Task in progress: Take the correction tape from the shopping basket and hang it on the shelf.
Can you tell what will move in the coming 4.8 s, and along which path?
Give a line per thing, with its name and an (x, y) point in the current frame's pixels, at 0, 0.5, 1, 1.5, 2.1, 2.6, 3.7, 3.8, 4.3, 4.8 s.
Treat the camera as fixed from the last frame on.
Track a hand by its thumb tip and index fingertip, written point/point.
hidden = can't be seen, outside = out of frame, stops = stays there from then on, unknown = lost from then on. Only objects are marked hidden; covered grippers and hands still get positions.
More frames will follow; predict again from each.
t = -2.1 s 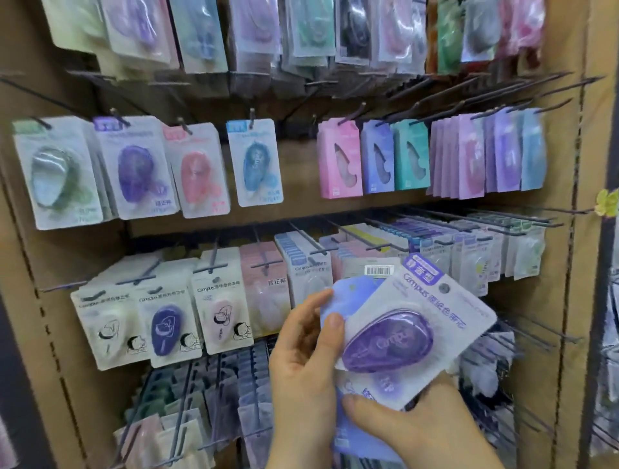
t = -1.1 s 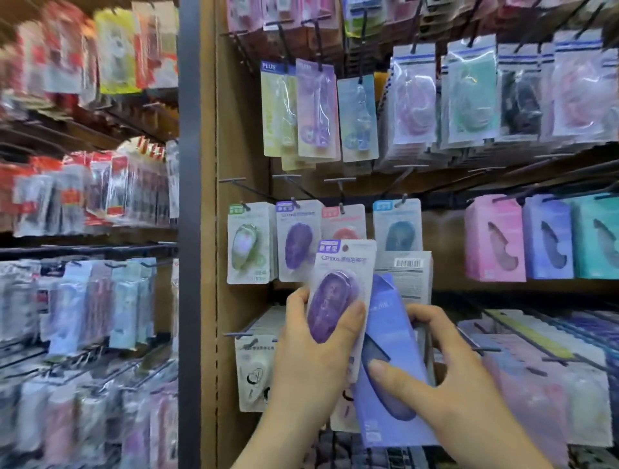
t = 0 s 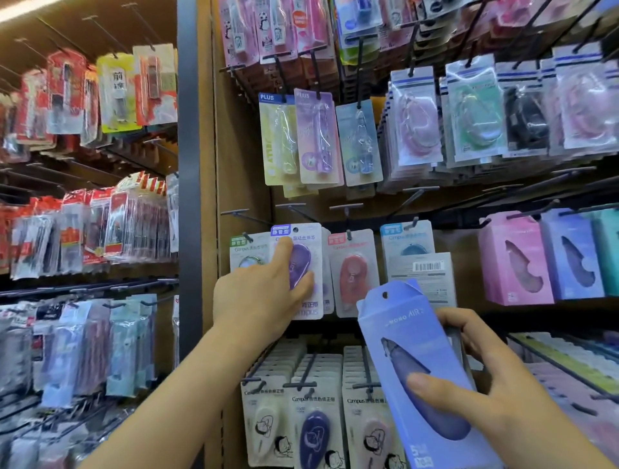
purple Campus correction tape pack: (297, 269) (307, 268) (315, 268) (308, 270) stops
periwinkle blue correction tape box: (426, 377) (429, 382) (440, 400) (441, 445) (381, 424) (432, 468) (477, 467) (449, 436) (614, 428) outside
gray correction tape box: (430, 285) (431, 291) (441, 302) (469, 338) (516, 397) outside (612, 386) outside outside outside
gray correction tape box: hidden hidden hidden hidden outside outside (520, 383) (569, 396) outside outside
left hand: (308, 261)/(285, 226) (319, 266)/(308, 239) (330, 265)/(297, 240) (416, 383)/(414, 378) (371, 374)/(410, 362) outside/(468, 445) (446, 391)/(484, 396) (428, 393)/(434, 343) (577, 390)/(534, 325) outside
right hand: (428, 397)/(412, 316) (433, 406)/(413, 320) (440, 425)/(427, 335) (461, 444)/(440, 371) (528, 444)/(552, 329) outside/(531, 446) outside/(607, 345) outside outside outside

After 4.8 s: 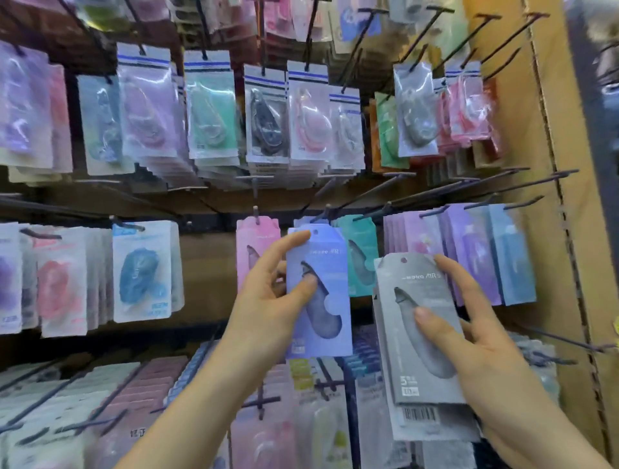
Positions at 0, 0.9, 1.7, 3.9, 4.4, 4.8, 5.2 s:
periwinkle blue correction tape box: (318, 292) (315, 262) (318, 258) (319, 243) stops
gray correction tape box: (421, 327) (441, 291) (417, 293) (448, 282) (430, 235) (409, 249) (389, 250)
gray correction tape box: (430, 418) (456, 362) (436, 356) (380, 276) (345, 314) (340, 312) (331, 316)
left hand: (311, 276)/(317, 237) (323, 247)/(316, 205) (301, 264)/(305, 238) (433, 292)/(413, 265) (341, 300)/(325, 244) (337, 297)/(326, 246) (329, 297)/(319, 245)
right hand: (417, 300)/(435, 247) (421, 286)/(440, 227) (416, 291)/(400, 262) (394, 390)/(406, 255) (408, 266)/(429, 205) (388, 280)/(402, 224) (369, 274)/(388, 222)

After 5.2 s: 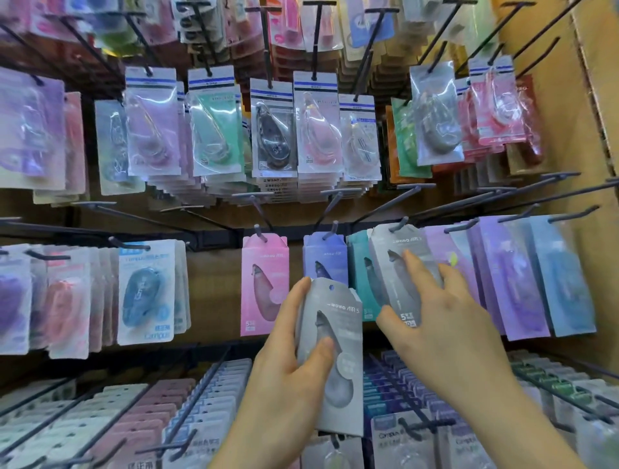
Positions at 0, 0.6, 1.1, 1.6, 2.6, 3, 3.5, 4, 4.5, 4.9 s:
gray correction tape box: (404, 276) (376, 274) (392, 254) (392, 254) hidden hidden hidden hidden hidden hidden
gray correction tape box: (332, 356) (331, 345) (366, 317) (429, 274) (389, 276) (389, 275) (397, 278) hidden hidden hidden
left hand: (333, 329)/(319, 271) (329, 322)/(323, 270) (363, 306)/(351, 285) (415, 292)/(397, 221) (373, 280)/(366, 231) (376, 289)/(385, 249) (381, 312)/(382, 287) outside unknown
right hand: (381, 303)/(404, 241) (359, 294)/(380, 250) (332, 381)/(411, 270) (407, 310)/(432, 250) (405, 315)/(402, 273) (418, 340)/(404, 303) (474, 367)/(453, 342) outside unknown

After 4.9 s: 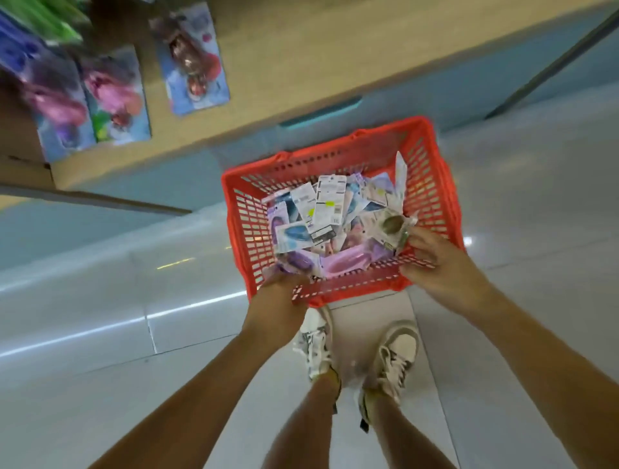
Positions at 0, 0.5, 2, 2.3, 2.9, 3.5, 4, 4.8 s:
teal Campus correction tape pack: (295, 236) hidden (296, 233) (289, 229) (253, 208) hidden hidden hidden
long light blue correction tape pack: hidden hidden (319, 210) (376, 206) (391, 205) hidden hidden hidden
white-backed correction tape pack with green sticker: (331, 198) (328, 199) (345, 219) (346, 222) (348, 198) hidden hidden hidden
left hand: (300, 297)/(316, 284) (319, 224)/(304, 220) (303, 245)/(301, 220) (332, 238)/(340, 213) (354, 243)/(373, 219) unknown
right hand: (401, 268)/(393, 231) (328, 213)/(337, 196) (368, 220)/(366, 227) (366, 215)/(358, 205) (376, 198)/(366, 194) unknown

